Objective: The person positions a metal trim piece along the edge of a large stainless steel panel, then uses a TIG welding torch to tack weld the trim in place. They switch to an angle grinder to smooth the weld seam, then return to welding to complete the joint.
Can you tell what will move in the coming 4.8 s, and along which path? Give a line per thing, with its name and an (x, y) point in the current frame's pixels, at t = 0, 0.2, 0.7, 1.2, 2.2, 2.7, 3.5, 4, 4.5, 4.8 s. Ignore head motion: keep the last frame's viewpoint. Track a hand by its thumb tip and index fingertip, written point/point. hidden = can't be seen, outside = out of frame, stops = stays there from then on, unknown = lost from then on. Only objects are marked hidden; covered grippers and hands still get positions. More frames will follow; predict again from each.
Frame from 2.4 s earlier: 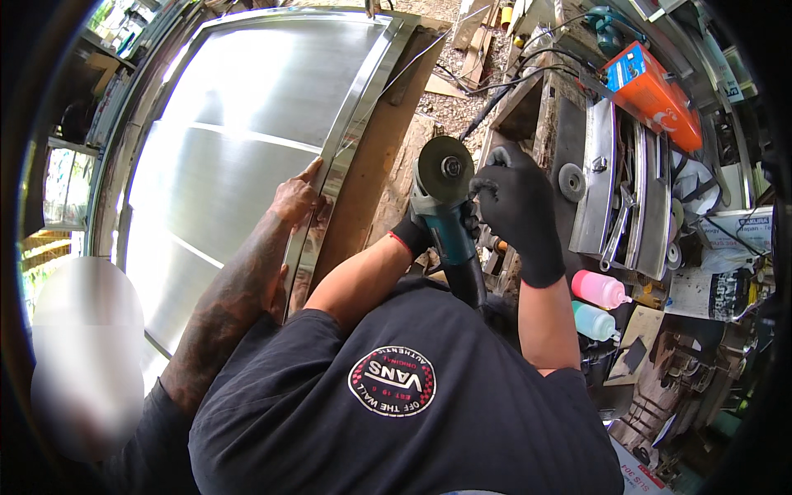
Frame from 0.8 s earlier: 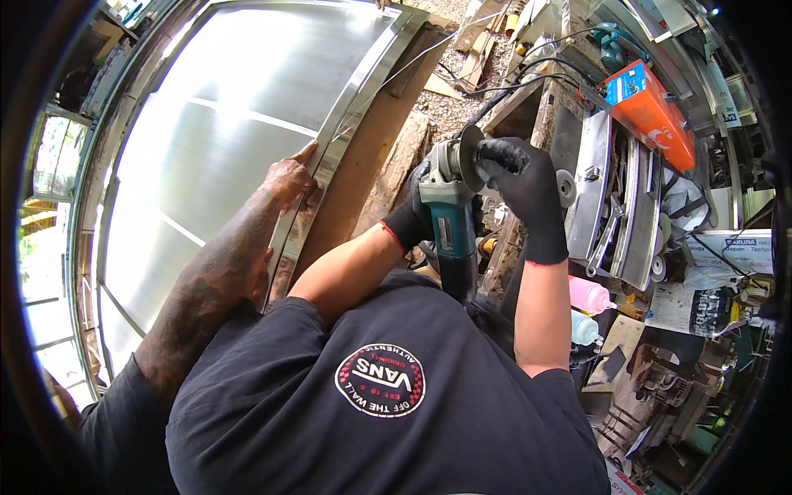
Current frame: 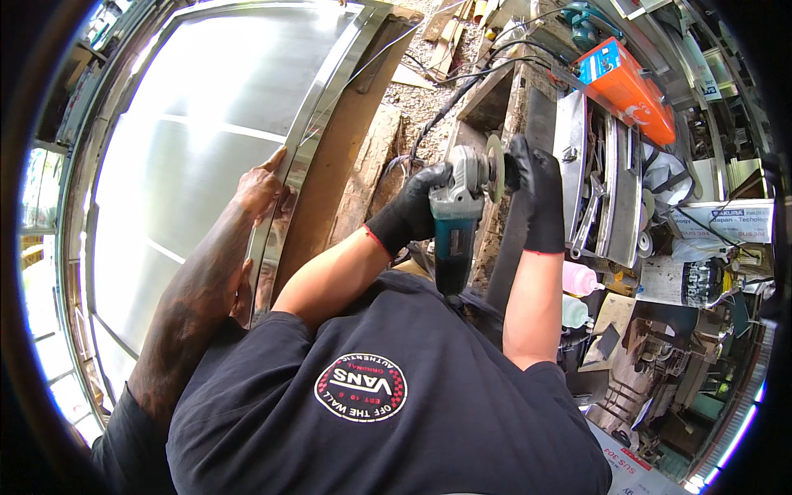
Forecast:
teal angle grinder: (457, 223) (461, 228) (438, 223) (448, 224) (462, 218) (475, 208) (507, 224) (545, 196) (536, 216) (534, 232)
left hand: (439, 162)/(476, 167) (436, 184)/(470, 183) (430, 205)/(439, 183) (420, 185)/(430, 179) (452, 210)/(461, 178) (438, 180)/(468, 168) (496, 255)/(497, 207) (526, 218)/(526, 207) (514, 228)/(488, 220) (498, 239)/(472, 240)
right hand: (508, 144)/(501, 156) (496, 191)/(493, 166) (492, 183)/(498, 153) (483, 150)/(462, 145) (498, 180)/(498, 162) (514, 183)/(509, 178) (559, 204)/(554, 188) (493, 246)/(526, 227) (517, 277)/(526, 270) (563, 353)/(566, 356)

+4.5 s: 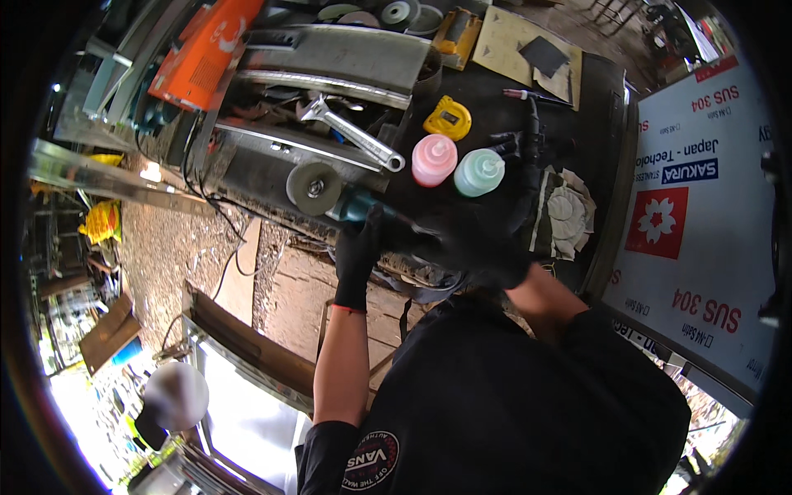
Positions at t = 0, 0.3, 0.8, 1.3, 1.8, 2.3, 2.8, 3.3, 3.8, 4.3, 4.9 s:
teal angle grinder: (354, 205) (371, 215) (371, 215) (371, 215) (371, 215) (371, 215) (371, 215) (371, 215) (371, 215) (371, 215) (357, 217)
TIG torch with pink nozzle: (533, 121) (533, 121) (467, 118) (370, 125) (352, 239) (361, 277) (381, 322) (568, 155) (534, 188) (541, 182) (541, 182)
left hand: (376, 209)/(371, 229) (388, 230)/(391, 251) (415, 255)/(412, 250) (403, 237)/(390, 200) (379, 331)/(351, 311) (389, 341)/(366, 321) (308, 384)/(310, 354) (256, 346)/(255, 341) (382, 257)/(379, 247) (432, 245)/(429, 244) (385, 213)/(368, 209)
right hand: (423, 241)/(419, 220) (549, 135)/(554, 127) (534, 127)/(538, 100) (435, 264)/(418, 232) (327, 333)/(341, 292) (356, 317)/(354, 287) (389, 351)/(373, 321) (587, 151)/(588, 149) (521, 181)/(520, 158) (445, 253)/(438, 234) (462, 226)/(460, 215)

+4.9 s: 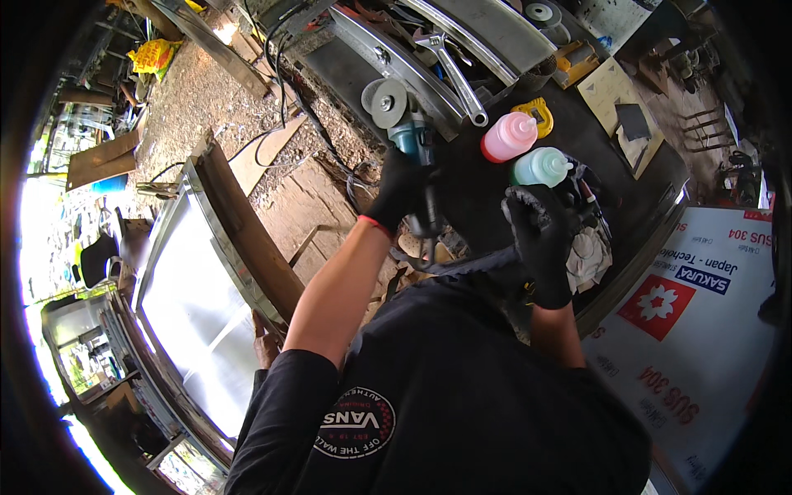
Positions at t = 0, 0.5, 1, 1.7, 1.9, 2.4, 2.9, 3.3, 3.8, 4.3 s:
teal angle grinder: (413, 151) (434, 209) (440, 179) (444, 187) stops
left hand: (441, 160)/(424, 151) (400, 213)/(438, 193) (426, 185)/(462, 165) (430, 204)/(457, 172) (431, 205)/(459, 170) (436, 203)/(462, 169) (433, 200)/(463, 169) (436, 199)/(463, 168) (436, 199)/(463, 168) (431, 194)/(452, 151)
right hand: (507, 202)/(511, 193) (538, 226)/(541, 217) (545, 247)/(552, 236) (526, 249)/(527, 229) (523, 244)/(521, 227) (525, 242)/(523, 232) (528, 241)/(524, 229) (531, 242)/(524, 225) (535, 239)/(525, 223) (528, 241)/(523, 226)

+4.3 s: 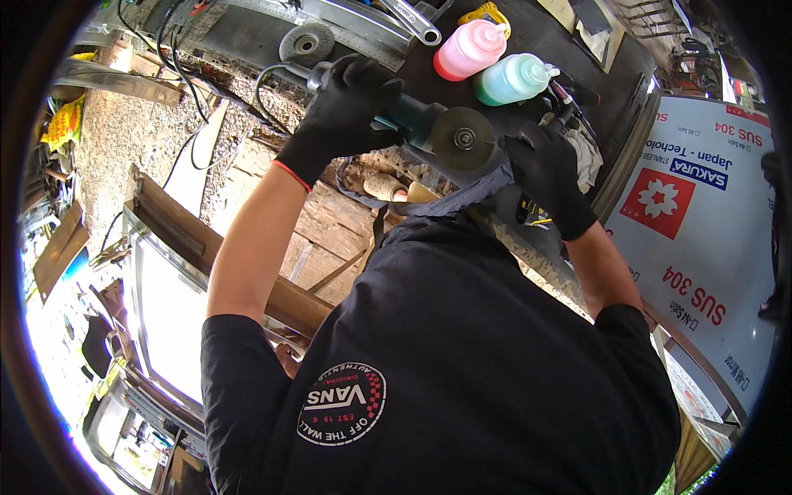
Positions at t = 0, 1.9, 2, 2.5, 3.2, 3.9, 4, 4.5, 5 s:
teal angle grinder: (408, 119) (376, 166) stops
TIG torch with pink nozzle: (563, 116) (606, 145) (595, 100) (215, 171) (190, 210) (192, 201) (199, 217) (204, 264) (199, 257)
small tungsten electrode: (497, 144) hidden hidden (121, 315) hidden hidden hidden hidden hidden
left hand: (390, 135)/(402, 81) (252, 164)/(246, 141) (217, 186)/(204, 159) (135, 337)/(121, 326) (150, 347)/(133, 339) (166, 340)/(151, 337) (173, 343)/(158, 336) (192, 375)/(188, 361) (192, 386)/(174, 363)
right hand: (515, 158)/(506, 143) (544, 161)/(571, 146) (528, 165)/(585, 120) (306, 250)/(278, 201) (285, 258)/(258, 231) (287, 254)/(228, 182) (288, 264)/(226, 193) (295, 292)/(225, 231) (284, 287)/(222, 229)

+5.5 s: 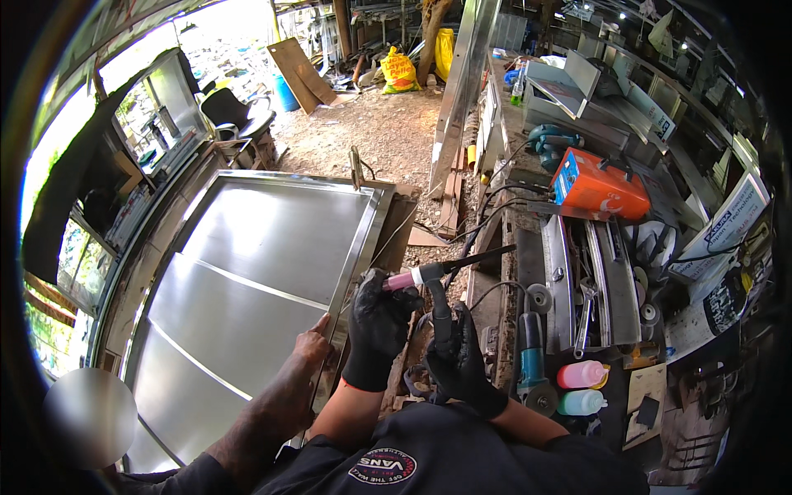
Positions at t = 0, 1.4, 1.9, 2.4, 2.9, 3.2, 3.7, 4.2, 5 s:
TIG torch with pink nozzle: (439, 303) (444, 318) (452, 325) (470, 348) (479, 359) (450, 312) (475, 290) (463, 290) (421, 302)
thin metal filler rod: (402, 225) (402, 225) (402, 225) (402, 225) (402, 225) (402, 225) (402, 225) (302, 288) (322, 342)
left hand: (373, 276)/(385, 276) (386, 306)/(400, 295) (426, 311)/(414, 296) (430, 322)/(431, 312) (471, 352)/(457, 331) (438, 310)/(418, 289) (375, 276)/(361, 265) (334, 304)/(335, 304) (332, 349)/(337, 346)
right hand: (427, 356)/(457, 305) (487, 308)/(480, 294) (490, 307)/(488, 303) (502, 333)/(500, 333) (507, 359)/(508, 372) (530, 285)/(507, 283) (439, 345)/(435, 338) (438, 339)/(434, 335) (423, 345)/(426, 324)

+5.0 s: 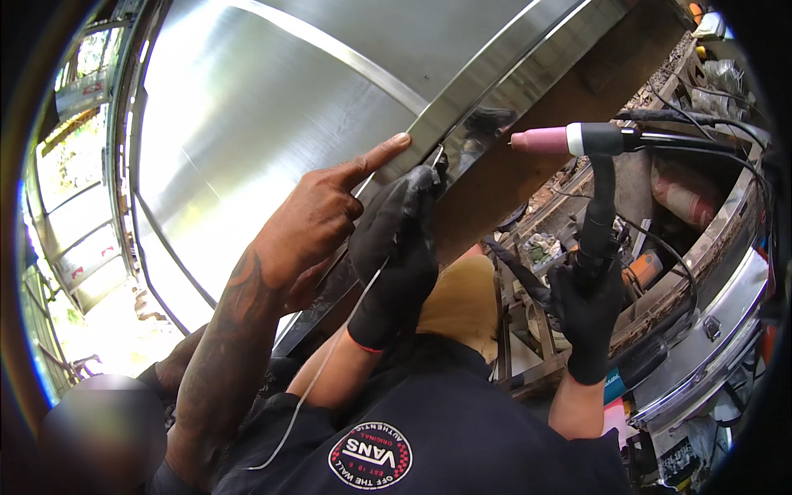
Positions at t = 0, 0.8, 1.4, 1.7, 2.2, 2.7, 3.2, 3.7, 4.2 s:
TIG torch with pink nozzle: (601, 198) (585, 169) (580, 164) (577, 167) (579, 165) (584, 163) (585, 155) stops
thin metal filler rod: (350, 316) (387, 278) (389, 289) (408, 300) (419, 302) (421, 305) (399, 290) (381, 282) (384, 279)
left hand: (390, 210)/(406, 199) (451, 212)/(456, 180) (411, 233)/(406, 198) (442, 220)/(438, 191) (460, 217)/(459, 190) (464, 218)/(464, 191) (430, 225)/(425, 175) (403, 219)/(401, 173) (407, 215)/(407, 172)
right hand: (550, 272)/(578, 240) (565, 274)/(626, 197) (566, 260)/(615, 185) (554, 259)/(611, 193) (562, 261)/(608, 191) (561, 262)/(613, 184) (565, 260)/(621, 188) stops

